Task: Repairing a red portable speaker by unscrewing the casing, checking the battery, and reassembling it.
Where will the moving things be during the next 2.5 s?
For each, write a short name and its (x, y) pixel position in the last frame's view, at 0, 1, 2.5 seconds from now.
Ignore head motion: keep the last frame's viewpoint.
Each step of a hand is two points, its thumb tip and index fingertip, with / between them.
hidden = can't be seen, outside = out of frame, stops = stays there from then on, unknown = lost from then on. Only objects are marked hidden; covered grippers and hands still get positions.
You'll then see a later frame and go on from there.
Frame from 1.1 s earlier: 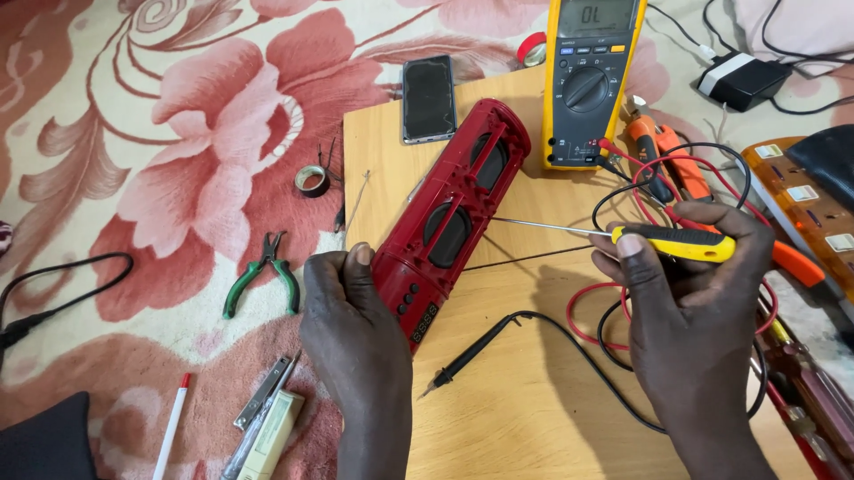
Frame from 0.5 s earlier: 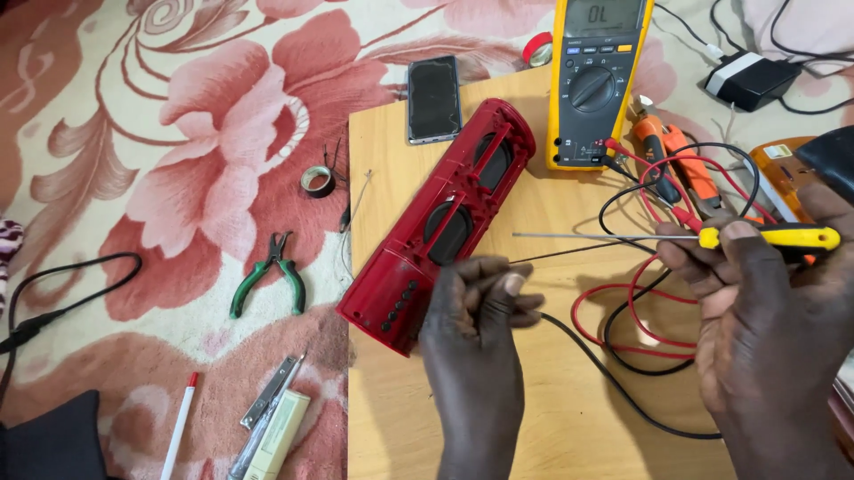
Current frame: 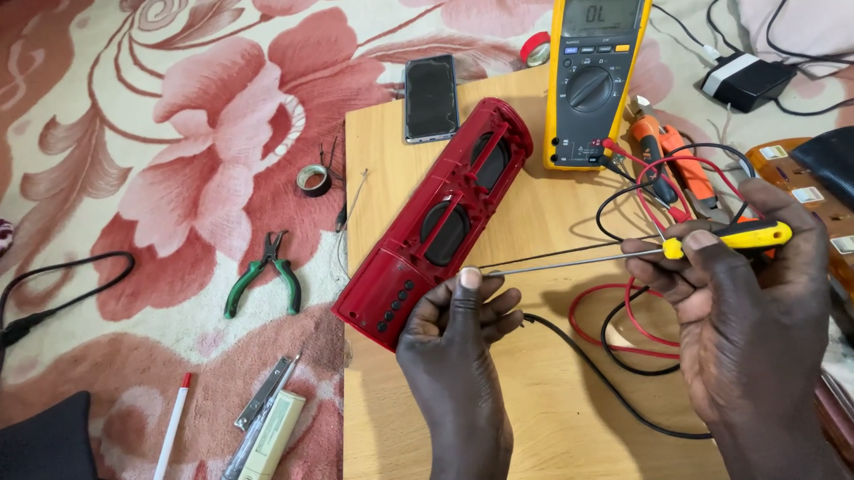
left hand: (466, 269)/(480, 283) (469, 266)/(479, 279) (443, 294)/(397, 218)
right hand: (698, 234)/(745, 195) (684, 231)/(724, 198) (681, 228)/(739, 228)

